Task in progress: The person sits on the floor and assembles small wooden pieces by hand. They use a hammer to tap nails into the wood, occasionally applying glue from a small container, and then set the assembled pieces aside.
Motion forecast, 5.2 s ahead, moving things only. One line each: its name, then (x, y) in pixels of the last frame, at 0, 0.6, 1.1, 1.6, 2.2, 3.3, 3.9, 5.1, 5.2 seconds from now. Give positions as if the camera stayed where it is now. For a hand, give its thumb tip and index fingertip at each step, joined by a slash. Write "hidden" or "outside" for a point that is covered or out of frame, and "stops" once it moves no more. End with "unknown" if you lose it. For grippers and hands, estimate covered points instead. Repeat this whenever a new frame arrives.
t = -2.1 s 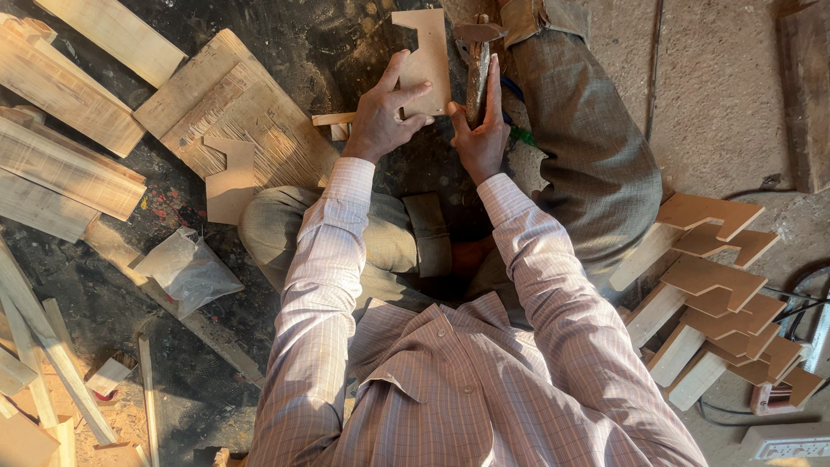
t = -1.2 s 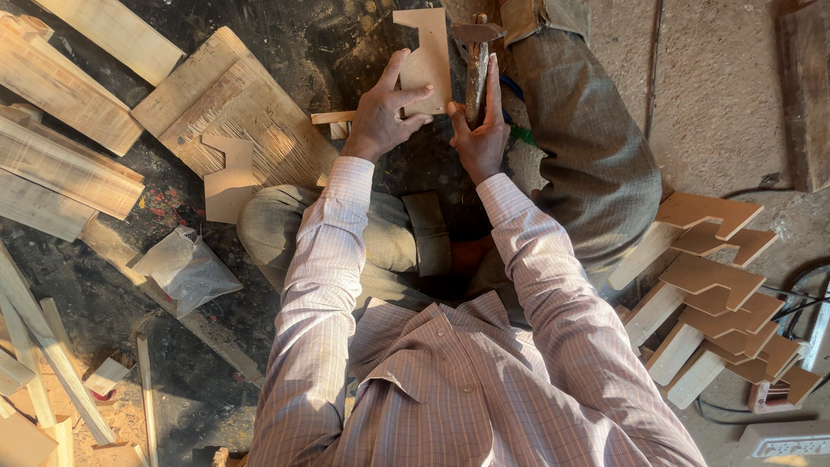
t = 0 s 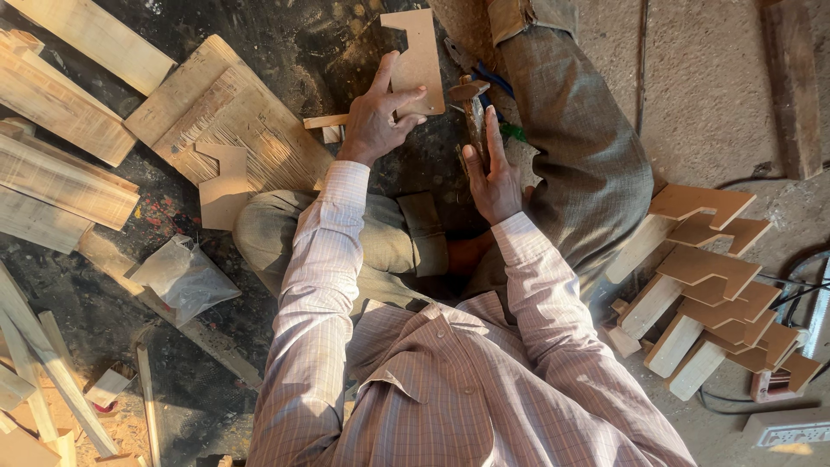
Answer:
hammer with wooden handle: (475, 122) (455, 127) (463, 115) (476, 113) (487, 107) (521, 77) (639, 55) (655, 179) (719, 203)
wooden assembly of a board and notched panel: (415, 80) (404, 83) (412, 63) (426, 57) (434, 52) (461, 15) outside (590, 129) (602, 134)
left hand: (421, 126)/(422, 95) (410, 122)/(411, 92) (419, 110)/(421, 79) (428, 99)/(438, 72) (435, 99)/(445, 73) (463, 64)/(478, 34) (518, 62)/(536, 27) (583, 162)/(599, 137) (593, 167)/(607, 147)
right hand: (467, 150)/(495, 110) (449, 155)/(474, 114) (458, 145)/(481, 102) (472, 142)/(497, 93) (484, 142)/(507, 91) (524, 114)/(550, 55) (622, 92)/(668, 36) (646, 200)/(678, 170) (689, 218)/(741, 205)

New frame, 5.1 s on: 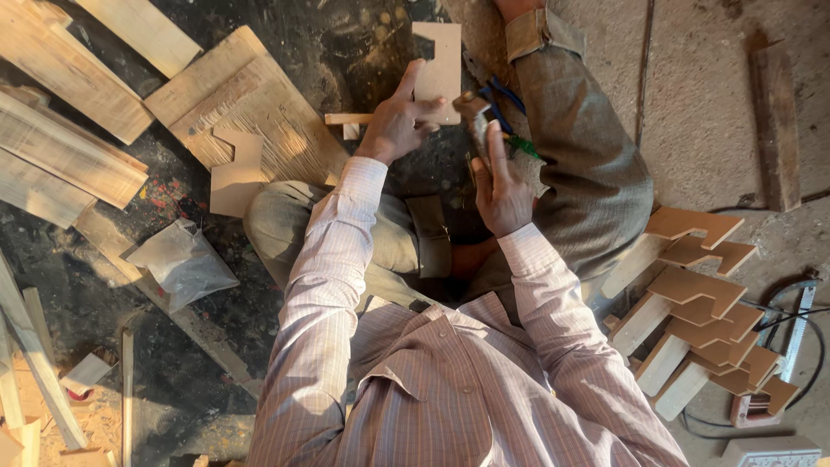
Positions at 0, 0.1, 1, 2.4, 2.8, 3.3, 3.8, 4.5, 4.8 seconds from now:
hammer with wooden handle: (480, 134) (527, 152) (532, 194) (562, 77) (527, 108) (511, 128) (513, 129) (480, 122) (463, 119)
wooden assembly of a board and notched panel: (436, 88) (450, 95) (474, 200) (498, 86) (480, 114) (468, 133) (468, 132) (432, 131) (420, 129)
clear plastic bag of nails: (183, 263) (183, 263) (183, 263) (183, 263) (183, 263) (183, 263) (183, 263) (183, 263) (226, 254)
left hand: (434, 126)/(445, 97) (447, 133)/(456, 109) (474, 210)/(474, 181) (483, 124)/(498, 79) (466, 143)/(472, 85) (450, 154)/(461, 100) (449, 157)/(453, 99) (361, 181)/(343, 160) (246, 274)/(234, 273)
right hand: (477, 159)/(499, 122) (508, 173)/(540, 149) (505, 229)/(547, 182) (533, 110)/(586, 63) (501, 134)/(546, 97) (488, 153)/(528, 120) (490, 153)/(531, 120) (459, 147)/(494, 113) (444, 142)/(476, 110)

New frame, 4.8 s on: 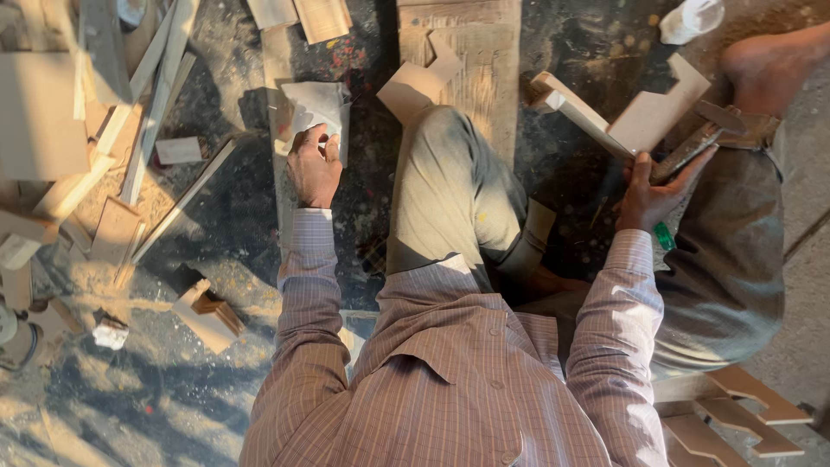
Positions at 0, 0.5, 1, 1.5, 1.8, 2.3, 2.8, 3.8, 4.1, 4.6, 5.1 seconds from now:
hammer with wooden handle: (687, 149) (695, 165) (712, 167) (698, 173) (754, 156) outside outside outside outside outside outside
wooden assembly of a board and notched panel: (625, 127) (634, 143) (646, 145) (629, 148) (679, 129) (826, 72) outside outside outside outside outside
clear plastic bag of nails: (313, 114) (309, 137) (302, 133) (275, 126) (283, 67) stops
left hand: (334, 135)/(325, 124) (307, 171)/(299, 164) (344, 106)/(345, 107) (340, 104)/(332, 86) (389, 61)/(379, 49) (802, 66)/(826, 64) outside outside outside outside outside
right hand: (640, 160)/(713, 150) (646, 175)/(719, 164) (660, 177)/(742, 165) (652, 180)/(732, 175) (694, 167)/(786, 159) (794, 127)/outside outside outside outside outside outside

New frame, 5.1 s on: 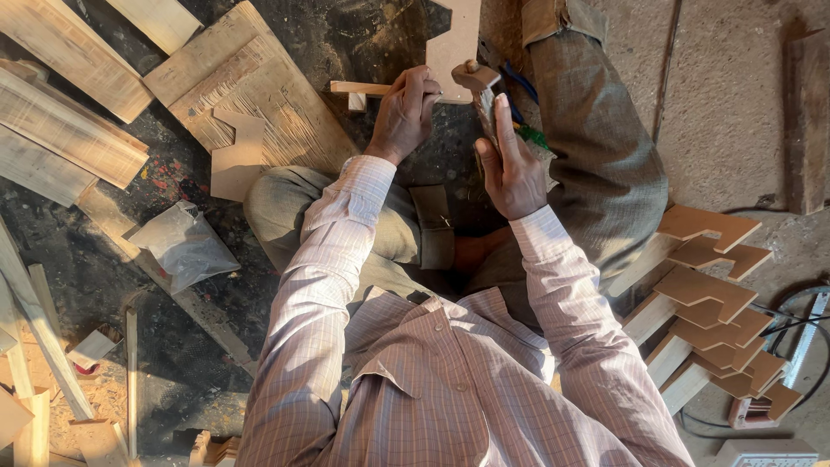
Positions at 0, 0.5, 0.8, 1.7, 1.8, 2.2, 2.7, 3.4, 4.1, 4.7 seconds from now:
hammer with wooden handle: (486, 110) (483, 111) (470, 119) (483, 111) (468, 114) (491, 97) (486, 101) (481, 102) (487, 94) (489, 93)
wooden assembly of a board and notched panel: (446, 67) (447, 65) (446, 69) (445, 66) (446, 63) (451, 59) (452, 71) (451, 52) (457, 47) (459, 55)
left hand: (435, 95)/(429, 74) (438, 97)/(428, 69) (437, 98)/(426, 79) (436, 91)/(423, 74) (436, 90)/(424, 76) (437, 92)/(431, 62) (435, 105)/(431, 42) (433, 88)/(423, 32) (439, 92)/(428, 18) (437, 95)/(442, 24)
right hand: (480, 140)/(502, 96) (479, 144)/(503, 102) (471, 145)/(487, 101) (473, 138)/(490, 99) (472, 142)/(481, 100) (487, 128)/(509, 83) (482, 133)/(507, 90) (477, 134)/(501, 90) (483, 127)/(508, 81) (484, 126)/(510, 81)

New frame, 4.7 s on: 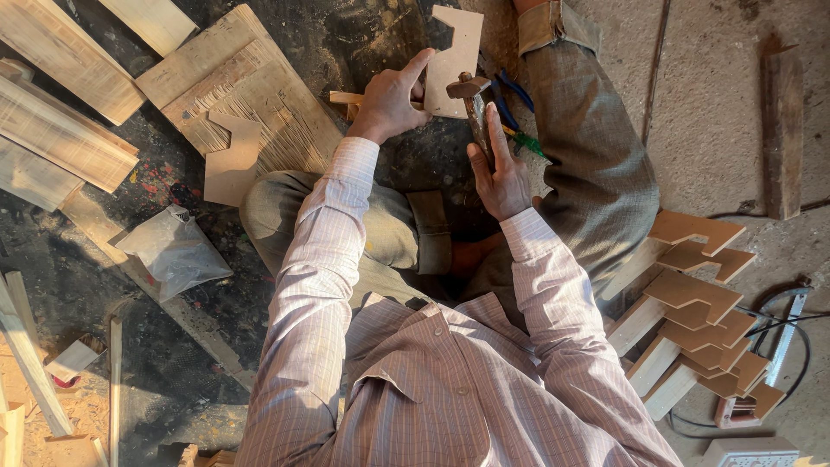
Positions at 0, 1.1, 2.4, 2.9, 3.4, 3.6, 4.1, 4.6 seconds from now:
hammer with wooden handle: (476, 118) (469, 127) (462, 138) (501, 139) (466, 136) (498, 143) (482, 132) (507, 145)
left hand: (426, 116)/(431, 50) (425, 114)/(431, 49) (428, 122)/(426, 60) (427, 128)/(426, 64) (429, 124)/(426, 64) (429, 126)/(427, 63) (427, 129)/(429, 65) (426, 103)/(404, 44)
right hand: (471, 149)/(496, 107) (472, 160)/(488, 118) (465, 172)/(477, 134) (475, 167)/(504, 131) (463, 177)/(473, 140) (468, 169)/(485, 133) (465, 169)/(480, 133) (496, 177)/(540, 148)

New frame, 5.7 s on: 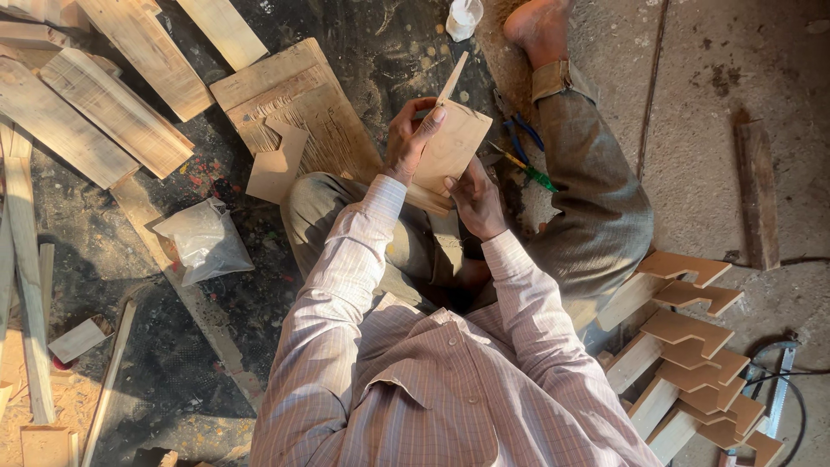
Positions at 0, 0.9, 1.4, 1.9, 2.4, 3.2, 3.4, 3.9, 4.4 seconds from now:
wooden assembly of a board and notched panel: (447, 143) (442, 104) (433, 117) (438, 101) stops
left hand: (439, 112)/(437, 102) (368, 92)/(357, 81) (372, 87)/(366, 82) (385, 63)/(378, 58) (383, 26)/(376, 22) (375, 41)/(369, 37) (368, 40)/(364, 37) (355, 39)/(350, 33) (357, 21)/(351, 19)
right hand: (445, 179)/(453, 147) (480, 120)/(463, 101) (461, 109)/(442, 101) (467, 9)/outside outside outside outside (412, 117)/(398, 65) (414, 118)/(414, 51)

